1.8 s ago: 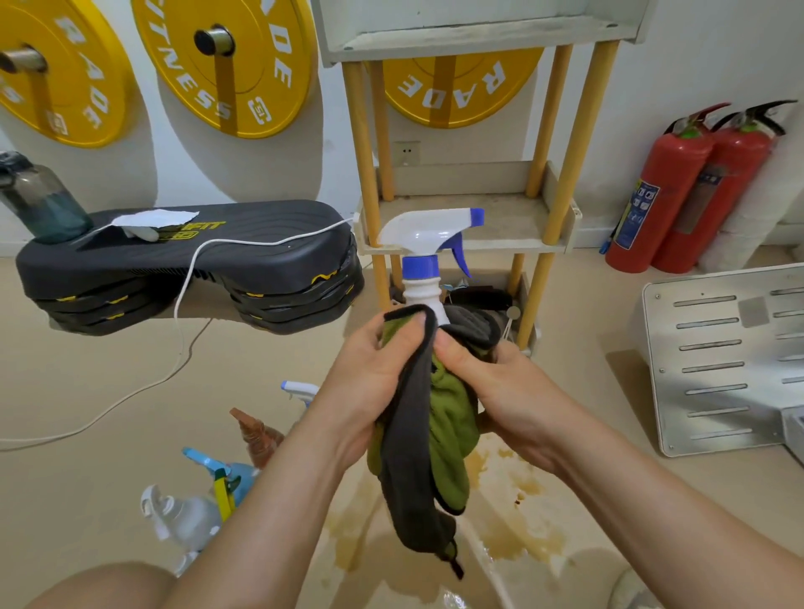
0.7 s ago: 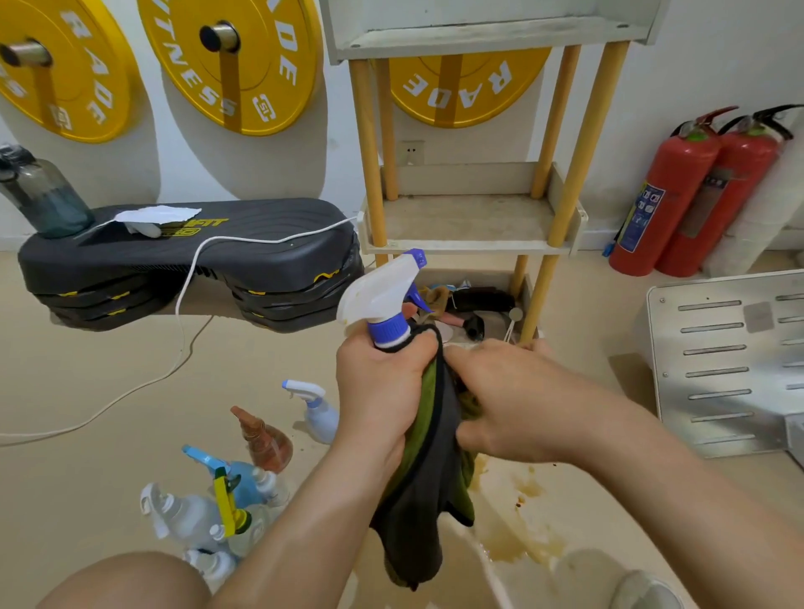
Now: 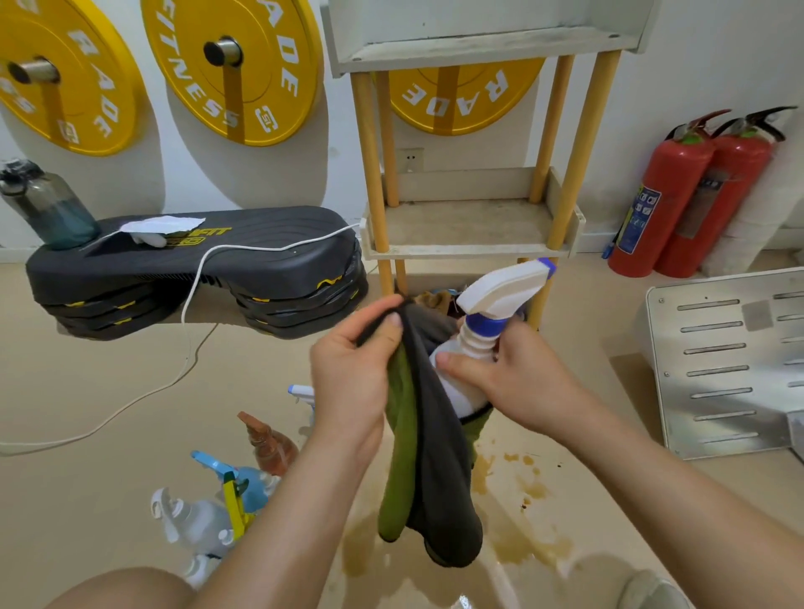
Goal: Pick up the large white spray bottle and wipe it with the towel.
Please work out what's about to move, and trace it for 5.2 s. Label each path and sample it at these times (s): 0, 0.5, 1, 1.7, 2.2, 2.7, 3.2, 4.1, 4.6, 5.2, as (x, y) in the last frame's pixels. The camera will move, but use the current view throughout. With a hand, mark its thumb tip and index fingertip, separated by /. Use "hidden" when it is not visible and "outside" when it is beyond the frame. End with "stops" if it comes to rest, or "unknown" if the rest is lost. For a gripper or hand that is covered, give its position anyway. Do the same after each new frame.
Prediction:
large white spray bottle with blue trigger: (471, 358) (509, 412) (492, 466) (494, 446) (537, 323) (499, 347) (518, 293) (475, 390) (497, 347) (480, 377)
green and gray towel: (427, 433) (383, 407) (431, 374) (425, 421) (470, 444) (449, 461) (492, 489) (400, 370) (446, 321) (443, 459)
left hand: (398, 324)/(404, 297) (378, 310)/(377, 300) (450, 298)/(440, 290) (418, 279)/(449, 282) (466, 314)/(499, 294) (432, 287)/(471, 301) (432, 332)/(459, 329) (384, 265)/(437, 267) (419, 289)/(422, 343) (507, 414)/(488, 355)
right hand: (435, 355)/(444, 339) (459, 379)/(474, 369) (426, 390)/(444, 389) (435, 381)/(455, 381) (541, 258)/(548, 263) (519, 299)/(520, 303) (521, 245)/(541, 243) (463, 325)/(466, 314) (491, 274)/(510, 276) (431, 311)/(419, 308)

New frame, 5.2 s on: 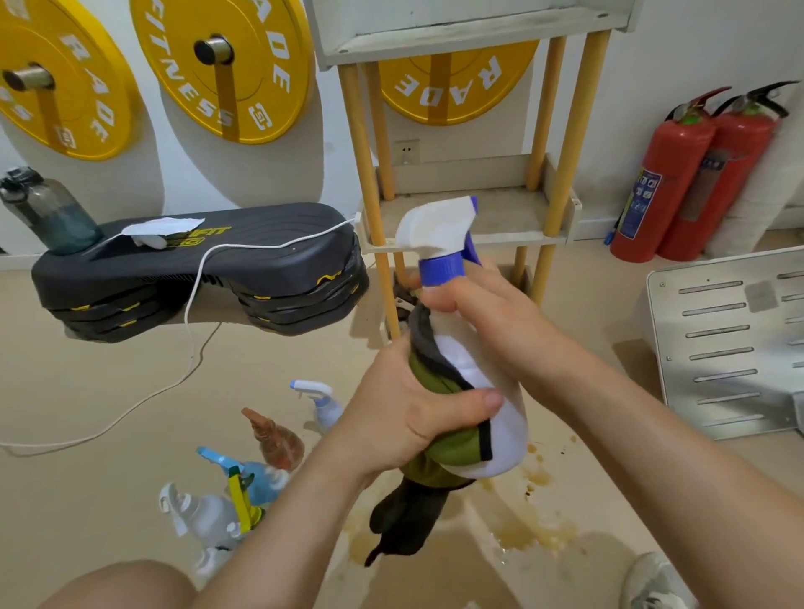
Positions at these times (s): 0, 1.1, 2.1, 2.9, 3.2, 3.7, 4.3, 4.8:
large white spray bottle with blue trigger: (467, 364) (383, 360) (414, 349) (435, 384) (443, 355) (441, 355) (470, 285) (445, 329)
green and gray towel: (433, 446) (346, 373) (408, 427) (334, 442) (352, 434) (404, 405) (386, 415) (384, 421)
left hand: (494, 400)/(477, 343) (383, 293)/(379, 302) (366, 308)/(385, 333) (326, 282)/(320, 335) (322, 270)/(329, 310) (428, 306)/(440, 320) (319, 300)/(347, 301) (409, 321)/(427, 351)
right hand: (416, 300)/(406, 298) (367, 412)/(391, 340) (413, 408)/(449, 316) (456, 435)/(442, 366) (449, 404)/(455, 354) (401, 391)/(424, 361) (474, 296)/(463, 299) (424, 342)/(438, 315)

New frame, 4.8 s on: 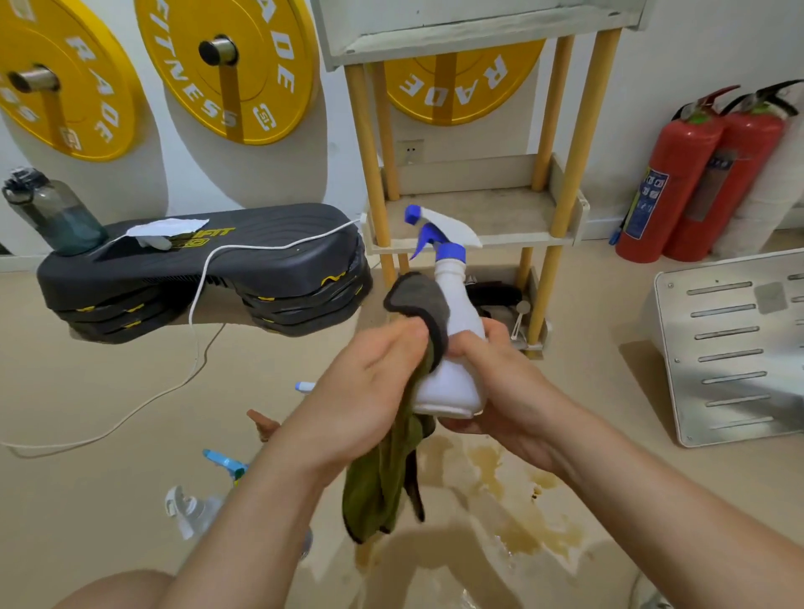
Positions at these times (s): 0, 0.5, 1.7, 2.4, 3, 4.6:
large white spray bottle with blue trigger: (455, 333) (420, 322) (474, 304) (527, 316) (477, 318) (385, 402)
green and gray towel: (396, 427) (421, 455) (443, 411) (453, 423) (465, 442) (356, 584)
left hand: (421, 325)/(439, 355) (411, 310)/(424, 316) (487, 389)/(433, 273) (460, 331)/(477, 296) (402, 326)/(431, 318) (408, 471)/(371, 418)
right hand: (434, 346)/(447, 319) (427, 315)/(424, 303) (445, 279)/(426, 299) (545, 278)/(512, 289) (487, 278)/(475, 285) (345, 382)/(348, 378)

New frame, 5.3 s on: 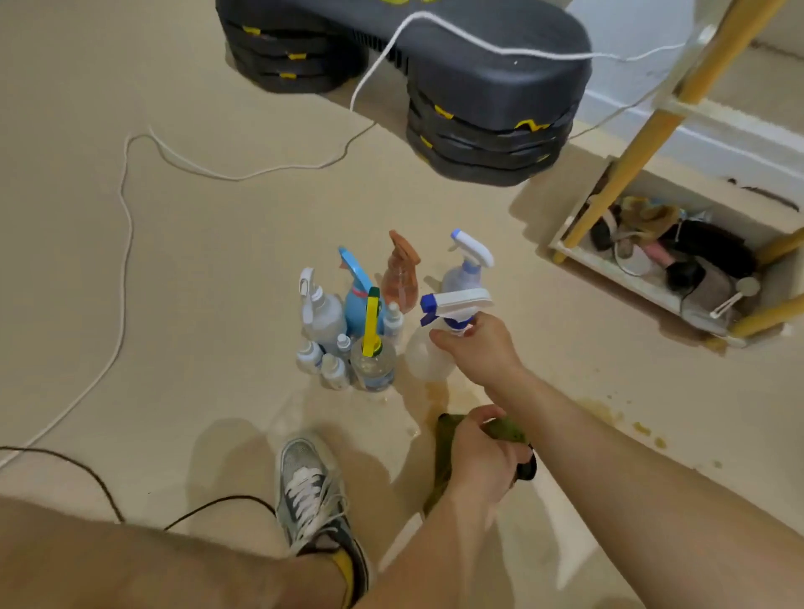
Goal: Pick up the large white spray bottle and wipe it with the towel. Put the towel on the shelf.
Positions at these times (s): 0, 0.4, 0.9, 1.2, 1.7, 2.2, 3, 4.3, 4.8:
large white spray bottle with blue trigger: (437, 342) (412, 343) (417, 338) stops
green and gray towel: (459, 450) (457, 439) (454, 426) (493, 455) (465, 472) (547, 418) (570, 505) outside outside
right hand: (436, 333)/(443, 325) (412, 345)/(417, 330) (453, 467)/(444, 428) (530, 478)/(529, 468) (474, 519)/(479, 489) (582, 451)/(570, 417) (578, 525)/(574, 499) outside unknown

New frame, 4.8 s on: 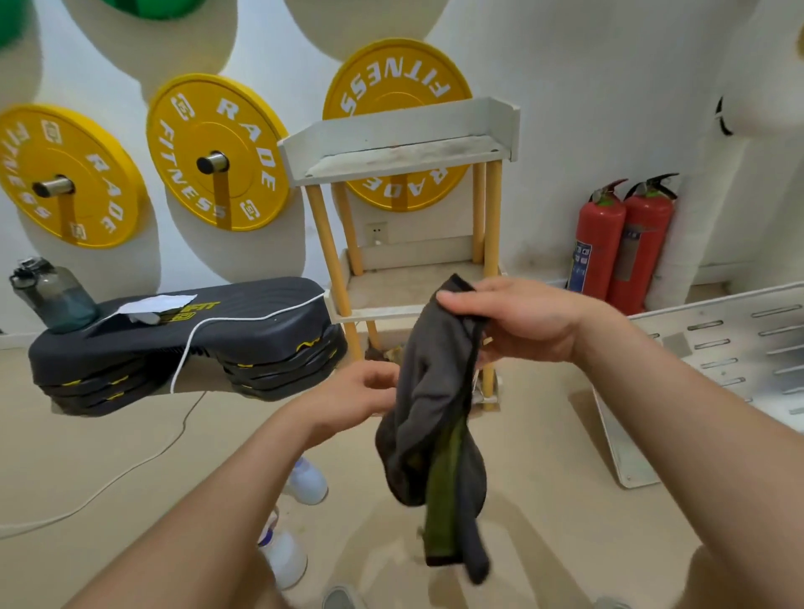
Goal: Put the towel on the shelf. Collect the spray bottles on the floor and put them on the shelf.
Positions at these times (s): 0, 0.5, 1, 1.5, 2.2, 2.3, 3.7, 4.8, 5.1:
green and gray towel: (437, 421) (401, 405) (335, 359) (279, 263) (286, 259) (324, 275) hidden (350, 293) (350, 293)
white spray bottle with white trigger: (173, 581) (173, 581) (173, 581) (173, 581) (173, 581) (173, 581) (173, 581) (15, 400) (43, 186)
clear spray bottle with yellow-green trigger: (227, 574) (227, 574) (227, 574) (227, 574) (227, 574) (227, 574) (227, 574) (130, 388) (148, 162)
left hand: (416, 397)/(420, 403) (346, 393)/(354, 377) (307, 336)/(319, 321) (266, 247)/(263, 236) (313, 220)/(321, 217) (322, 246)/(331, 243) outside outside outside
right hand: (436, 297)/(428, 321) (470, 248)/(461, 269) (363, 322)/(370, 333) (261, 244)/(257, 217) (326, 256)/(333, 251) (322, 258)/(338, 257) (190, 496)/(184, 481) (106, 305)/(95, 306) (64, 41)/(70, 55)

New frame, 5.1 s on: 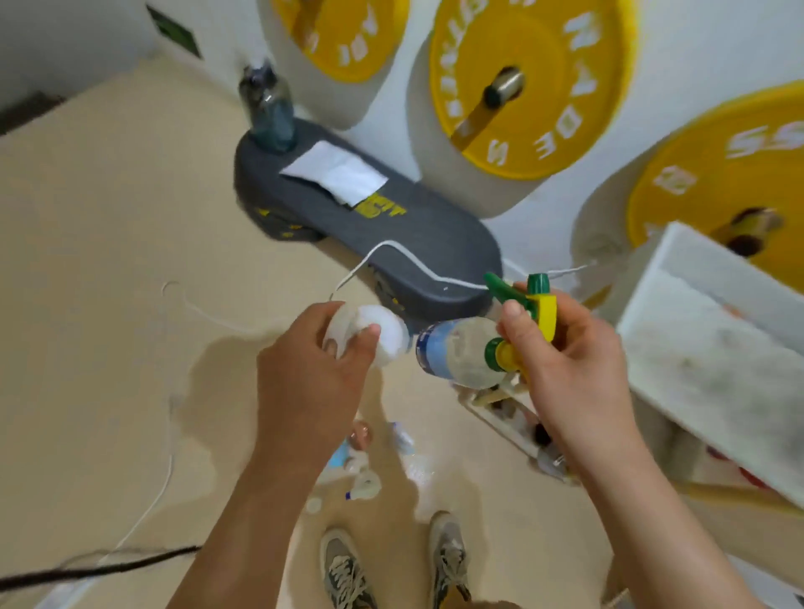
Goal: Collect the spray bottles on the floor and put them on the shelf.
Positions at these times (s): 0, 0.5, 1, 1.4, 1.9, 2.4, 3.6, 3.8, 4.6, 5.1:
large white spray bottle with blue trigger: (364, 486) (364, 486) (364, 486) (364, 486) (364, 486) (372, 478) (409, 459) (438, 431) outside (785, 417)
white spray bottle with white trigger: (371, 335) outside (750, 304) (734, 303) stops
clear spray bottle with yellow-green trigger: (475, 350) outside (769, 317) (767, 327) stops
translucent orange spray bottle: (361, 436) (361, 436) (361, 436) (361, 436) (361, 436) (361, 436) (438, 395) (485, 374) outside (792, 386)
small pale blue spray bottle: (402, 438) (402, 438) (402, 438) (402, 438) (402, 438) (394, 440) (465, 366) (545, 345) outside outside
small clear bottle with white cap: (353, 466) (353, 466) (353, 466) (353, 466) (353, 466) (354, 463) (392, 416) (426, 375) hidden hidden
left hand: (376, 323)/(358, 316) outside outside (506, 351)/(529, 342) (368, 483)/(356, 470) (368, 468)/(353, 457) (396, 442)/(404, 425) (427, 413)/(443, 391) outside outside
right hand: (504, 303)/(498, 321) outside outside (702, 299)/(681, 275) (413, 456)/(413, 424) (396, 440)/(373, 416) (450, 389)/(465, 407) (535, 359)/(548, 396) outside outside

